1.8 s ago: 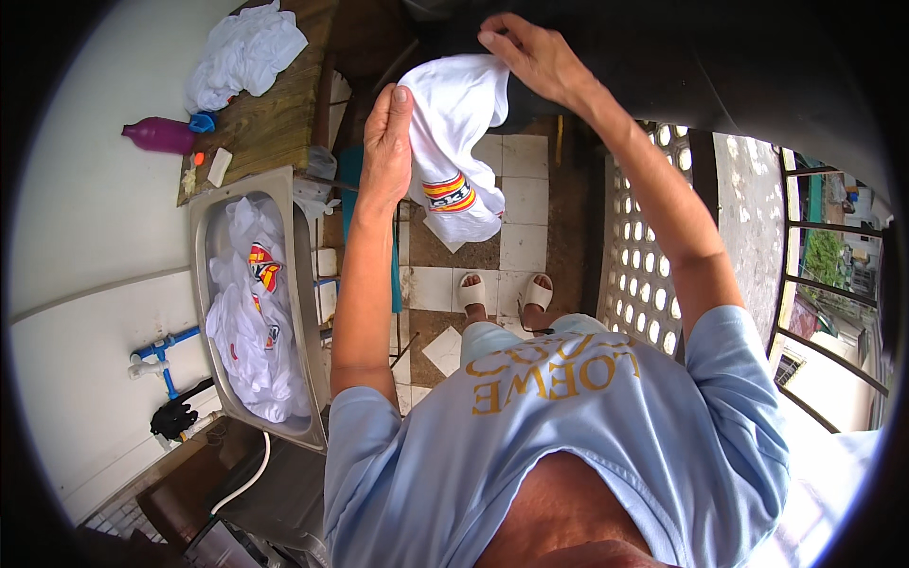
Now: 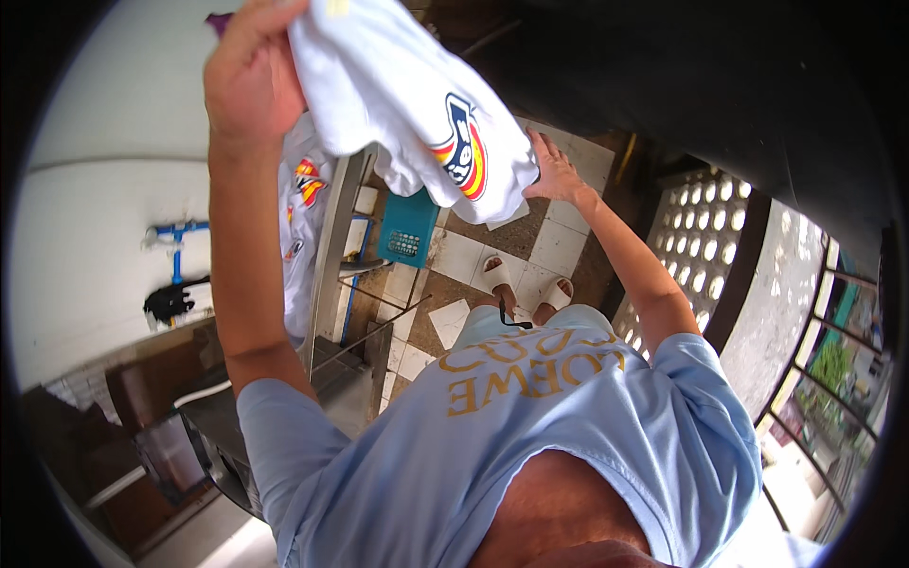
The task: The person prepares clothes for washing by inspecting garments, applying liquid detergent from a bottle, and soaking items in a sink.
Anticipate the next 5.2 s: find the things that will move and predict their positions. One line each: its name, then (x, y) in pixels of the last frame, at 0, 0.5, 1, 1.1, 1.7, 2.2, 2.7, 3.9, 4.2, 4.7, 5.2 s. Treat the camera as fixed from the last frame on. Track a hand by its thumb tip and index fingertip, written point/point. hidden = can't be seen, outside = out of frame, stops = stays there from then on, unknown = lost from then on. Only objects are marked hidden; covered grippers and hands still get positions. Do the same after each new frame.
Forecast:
white Dickies T-shirt: (419, 114) (235, 144) (233, 183) (233, 190) (318, 182) (308, 181) (286, 177) (282, 173) (282, 176) (276, 183) (278, 184)
purple detergent bottle: (220, 23) (220, 23) (220, 23) (220, 23) (220, 23) (220, 23) (220, 23) (210, 58) (178, 114) (171, 228) (190, 227)
right hand: (523, 185)/(529, 126) (236, 106)/(235, 103) (286, 113)/(273, 99) (259, 121)/(246, 106) (292, 173)/(280, 172) (296, 165)/(289, 167) (299, 78)/(279, 79) (240, 46)/(236, 20) (234, 81)/(209, 68) (258, 155)/(224, 178) (261, 149)/(230, 178)

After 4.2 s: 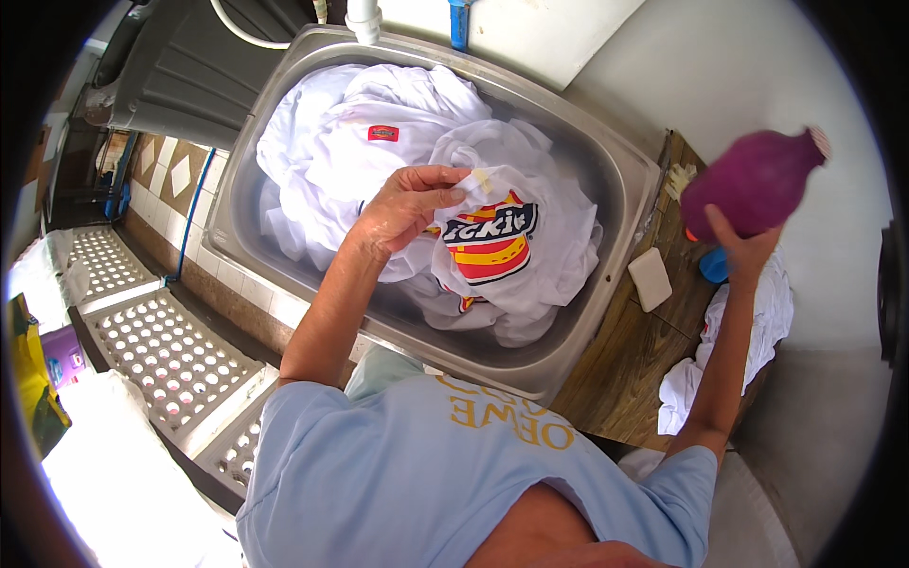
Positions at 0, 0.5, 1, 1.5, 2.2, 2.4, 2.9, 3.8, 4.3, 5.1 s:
white Dickies T-shirt: (504, 241) (492, 240) (489, 239) (495, 241) (511, 231) (500, 236) (492, 232) (501, 200) (500, 211) (485, 180)
purple detergent bottle: (750, 185) (522, 164) (522, 165) (526, 171) (647, 166) (752, 211) (762, 219) stops
left hand: (459, 196)/(471, 177) (429, 175)/(443, 160) (429, 163)/(445, 153) (447, 163)/(452, 157) (455, 130)/(472, 124) (451, 153)/(461, 142) (456, 169)/(490, 144) (452, 151)/(469, 127) (483, 198)/(509, 167) (321, 113)/(321, 115)
right hand: (713, 203)/(762, 176) (562, 202)/(551, 120) (572, 195)/(548, 121) (580, 198)/(549, 126) (613, 220)/(681, 158) (715, 208)/(764, 207) (756, 200)/(795, 231) (510, 248)/(530, 209) (538, 149)/(527, 163) (492, 198)/(509, 157)

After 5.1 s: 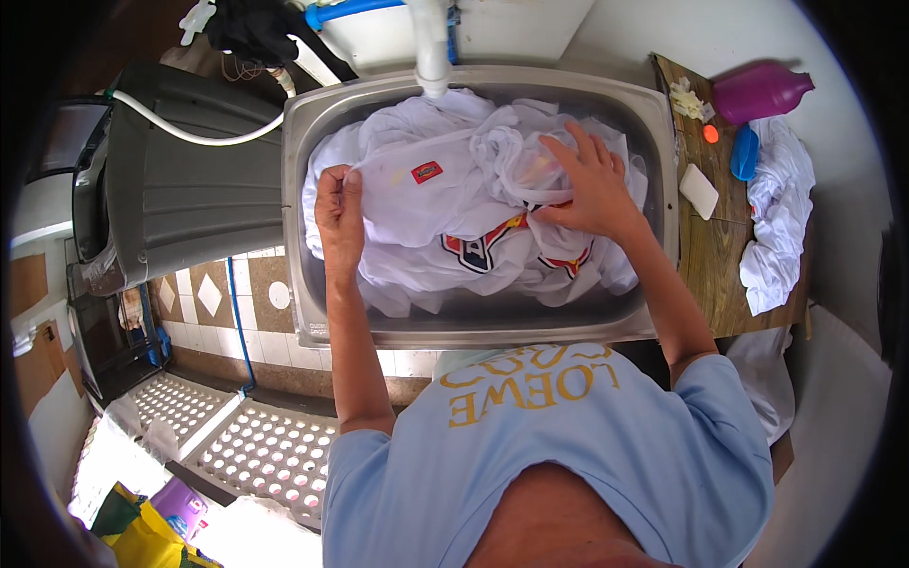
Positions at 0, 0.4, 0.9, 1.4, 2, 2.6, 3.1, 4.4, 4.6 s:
white Dickies T-shirt: (537, 170) (543, 161) (564, 172) (588, 162) stops
white T-shirt with red label: (419, 185) (434, 202) (505, 181) (570, 166) (560, 197) (555, 203) (554, 197) (589, 229) (584, 220)
left hand: (362, 175)/(362, 176) (245, 137)/(265, 105) unknown
right hand: (550, 183)/(549, 142) (565, 146)/(558, 120) (565, 172)/(581, 130) (775, 83)/(684, 6) (634, 134)/(623, 142) (632, 133)/(628, 138) (630, 129)/(617, 125) (708, 266)/(710, 261) (731, 175)/(734, 165)

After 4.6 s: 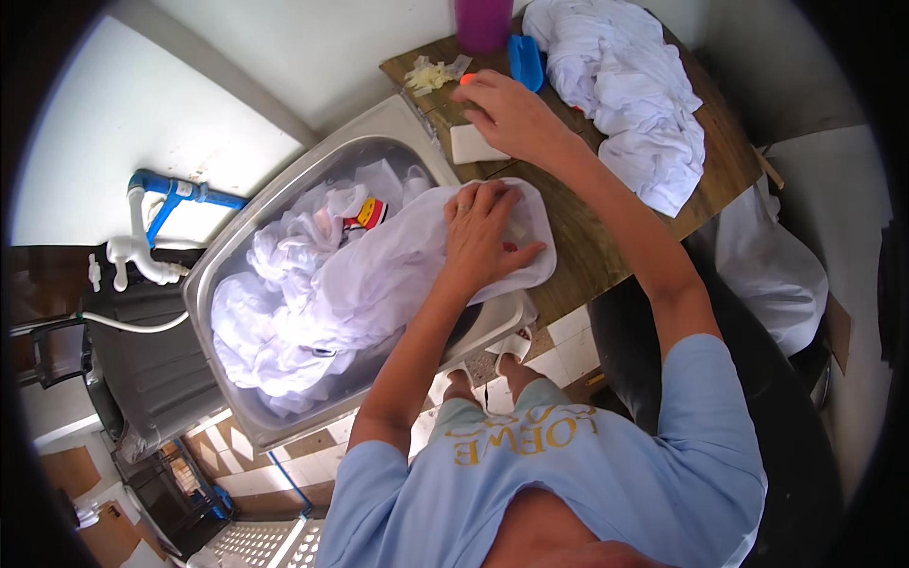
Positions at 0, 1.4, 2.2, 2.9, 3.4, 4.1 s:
white T-shirt with red label: (391, 263) (376, 269) (379, 273) (373, 271) (383, 265) (380, 275)
blue scrub brush: (525, 62) (534, 220) (538, 209) (535, 218) (533, 179) (570, 132)
left hand: (533, 249)/(519, 196) (533, 244)/(495, 172) (541, 256)/(499, 168) (533, 244)/(493, 167) (542, 248)/(512, 168) (528, 242)/(501, 183)
right hand: (473, 106)/(468, 94) (522, 231)/(546, 208) (528, 217)/(542, 191) (529, 236)/(544, 205) (523, 199)/(548, 178) (554, 144)/(585, 120)

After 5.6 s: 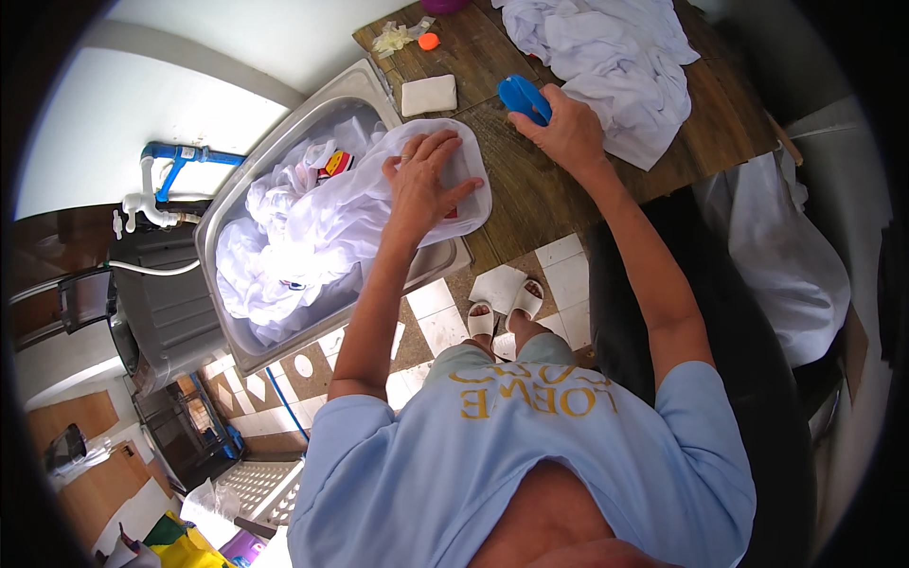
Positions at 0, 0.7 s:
blue scrub brush: (524, 101) (463, 97)
left hand: (476, 185)/(457, 143) (502, 200)/(458, 125)
right hand: (511, 118)/(543, 106) (447, 115)/(486, 97)

